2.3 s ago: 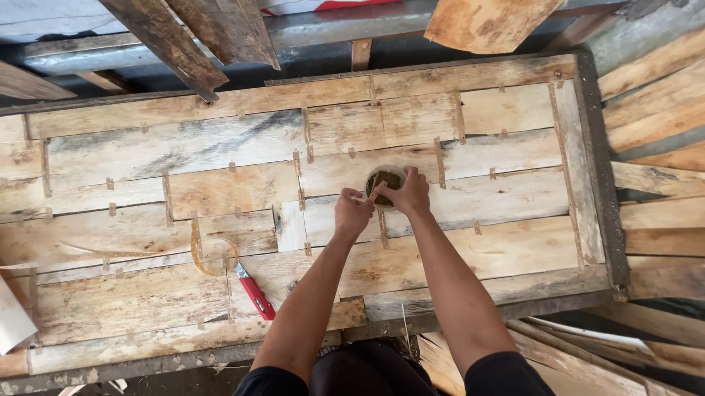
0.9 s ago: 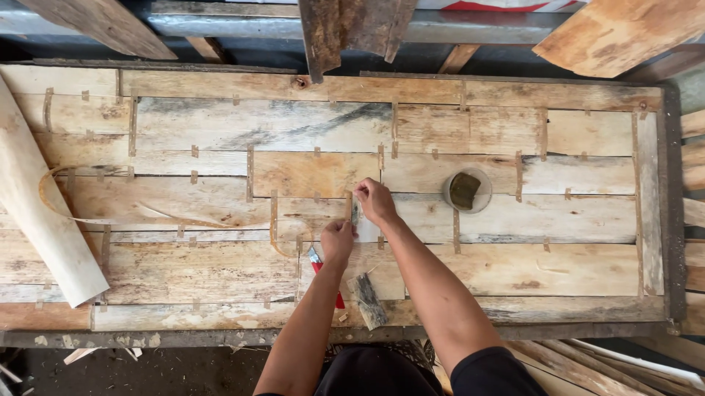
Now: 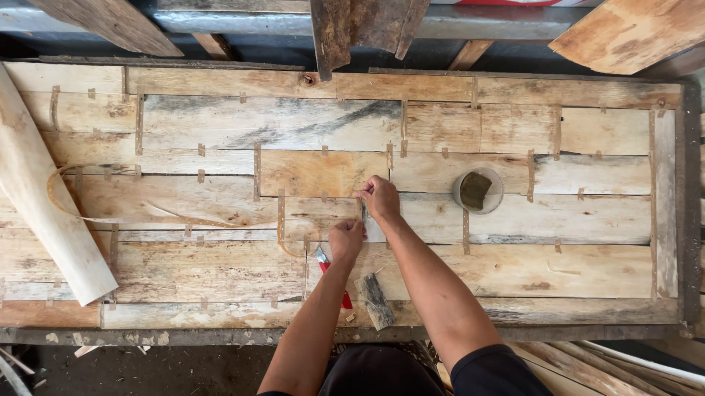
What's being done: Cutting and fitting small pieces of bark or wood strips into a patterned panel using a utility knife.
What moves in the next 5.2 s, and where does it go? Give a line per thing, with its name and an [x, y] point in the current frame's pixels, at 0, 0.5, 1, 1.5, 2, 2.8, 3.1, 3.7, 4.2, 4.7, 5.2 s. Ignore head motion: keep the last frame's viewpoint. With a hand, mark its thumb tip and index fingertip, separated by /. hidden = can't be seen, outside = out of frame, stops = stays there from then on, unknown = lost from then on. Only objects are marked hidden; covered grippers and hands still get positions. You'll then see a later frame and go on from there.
short strip of brown paper tape: [361, 212] [361, 212] [361, 214] [360, 213] [359, 207] [357, 201] [358, 202] [358, 203] [359, 200] [419, 219] [489, 180]
left hand: [360, 222]/[364, 229] [361, 222]/[364, 229] [360, 221]/[363, 228] [359, 220]/[362, 231] [368, 222]/[364, 228] [358, 229]/[354, 224] [358, 231]/[354, 223] [358, 232]/[354, 227] [348, 220]/[347, 222] [416, 217]/[416, 218] [486, 182]/[480, 176]
right hand: [356, 193]/[367, 193] [355, 192]/[369, 191] [353, 203]/[370, 191] [356, 204]/[369, 193] [355, 209]/[370, 186] [356, 202]/[368, 186] [356, 205]/[371, 184] [354, 192]/[373, 182] [365, 184]/[371, 185] [423, 210]/[422, 210] [511, 180]/[521, 170]

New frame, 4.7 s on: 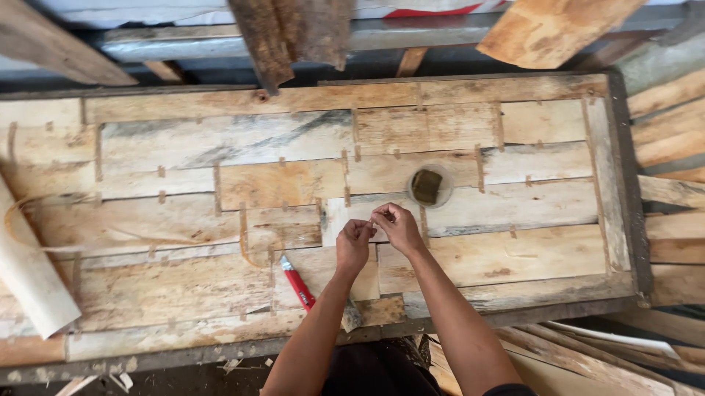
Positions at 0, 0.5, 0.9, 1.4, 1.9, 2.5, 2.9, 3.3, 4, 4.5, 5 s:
short strip of brown paper tape: [371, 224] [432, 179] [427, 180] [425, 178] [329, 254] [320, 258] [320, 258] [322, 259] [322, 259] [324, 260] [321, 253]
left hand: [369, 223]/[369, 224] [429, 182]/[424, 177] [416, 182]/[413, 175] [417, 189]/[417, 180] [326, 261]/[328, 263] [320, 264]/[325, 267] [321, 264]/[325, 269] [323, 266]/[327, 271] [323, 264]/[326, 269] [325, 267]/[316, 272] [312, 263]/[320, 243]
right hand: [373, 215]/[372, 215] [452, 177]/[461, 166] [421, 182]/[443, 170] [440, 172]/[451, 165] [361, 223]/[360, 220] [318, 248]/[329, 243] [317, 248]/[331, 243] [317, 249]/[331, 243] [320, 257]/[331, 241] [320, 254]/[333, 239] [323, 248]/[331, 237]

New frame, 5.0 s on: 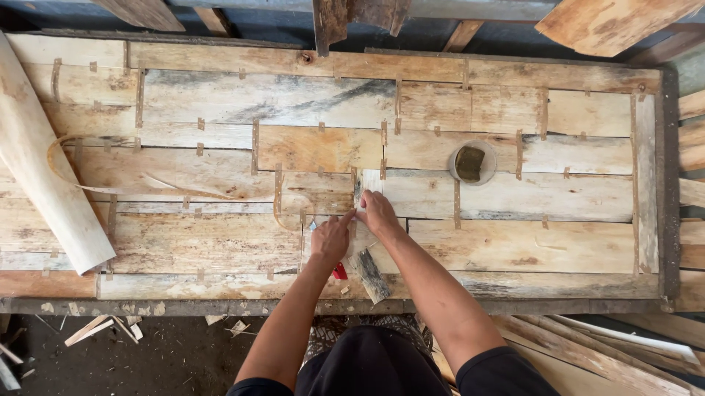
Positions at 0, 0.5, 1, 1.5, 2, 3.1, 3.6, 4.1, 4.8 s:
short strip of brown paper tape: [354, 220] [356, 222] [353, 226] [355, 225] [357, 220] [343, 229] [385, 224] [440, 218] [471, 162]
left hand: [344, 228]/[353, 209] [351, 228]/[344, 214] [354, 242]/[346, 229] [355, 232]/[353, 231] [359, 233]/[359, 221] [338, 235]/[338, 233] [380, 230]/[378, 228] [441, 219]/[438, 217] [428, 221]/[425, 218]
right hand: [355, 215]/[365, 205] [355, 212]/[366, 208] [349, 224]/[365, 205] [351, 217]/[365, 207] [352, 217]/[365, 203] [355, 213]/[369, 205] [389, 227]/[388, 221] [444, 219]/[444, 218] [471, 161]/[476, 161]

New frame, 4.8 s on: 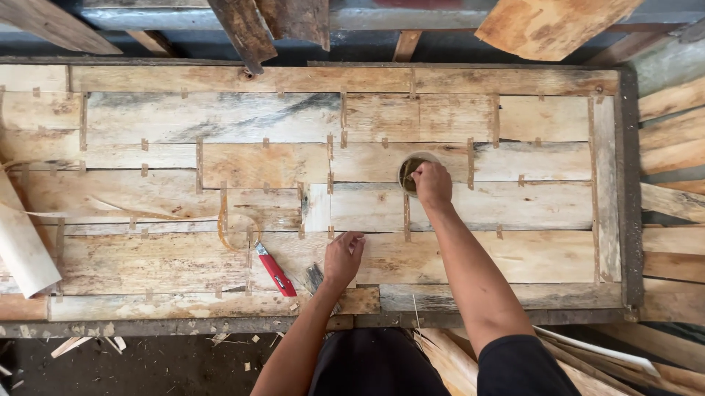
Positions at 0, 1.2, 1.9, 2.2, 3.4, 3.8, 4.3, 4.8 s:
small grey-streaked veneer piece: [316, 279] [316, 279] [316, 279] [316, 279] [316, 279] [316, 279] [316, 279] [311, 310]
short strip of brown paper tape: [411, 176] [316, 239] [316, 239] [316, 240] [317, 237] [314, 237] [321, 238] [321, 238]
left hand: [362, 240]/[361, 237] [311, 265]/[311, 243] [312, 264]/[311, 237] [312, 265]/[310, 237] [312, 266]/[302, 238] [308, 267]/[300, 238] [288, 266]/[288, 250] [284, 297]/[278, 287]
right hand: [411, 176]/[417, 175] [312, 237]/[316, 236] [309, 237]/[315, 235] [309, 237]/[314, 235] [310, 242]/[321, 222] [311, 247]/[318, 227] [321, 277]/[327, 276] [308, 303]/[318, 284]

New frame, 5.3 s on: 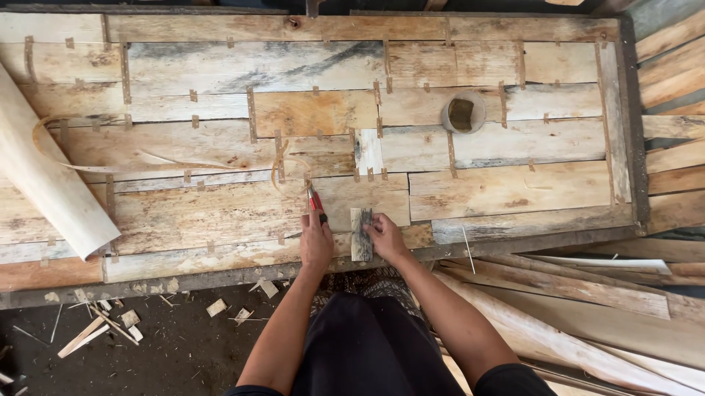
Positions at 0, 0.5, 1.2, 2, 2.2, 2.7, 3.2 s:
red utility knife: [316, 205] [309, 203] [309, 203] [320, 199] [347, 206] [394, 217] [396, 196]
small grey-streaked veneer piece: [361, 234] [345, 234] [324, 224] [297, 224] [317, 227] [357, 213] [365, 186]
left hand: [326, 224]/[320, 212] [339, 224]/[336, 229] [296, 218]/[313, 219] [275, 234]/[275, 230] [294, 232]/[295, 226] [352, 199]/[337, 182] [367, 205]/[353, 176]
right hand: [365, 224]/[367, 219] [350, 224]/[347, 223] [337, 217]/[338, 212] [320, 219]/[328, 193] [343, 223]/[354, 199] [379, 224]/[381, 218] [382, 209]/[388, 204]

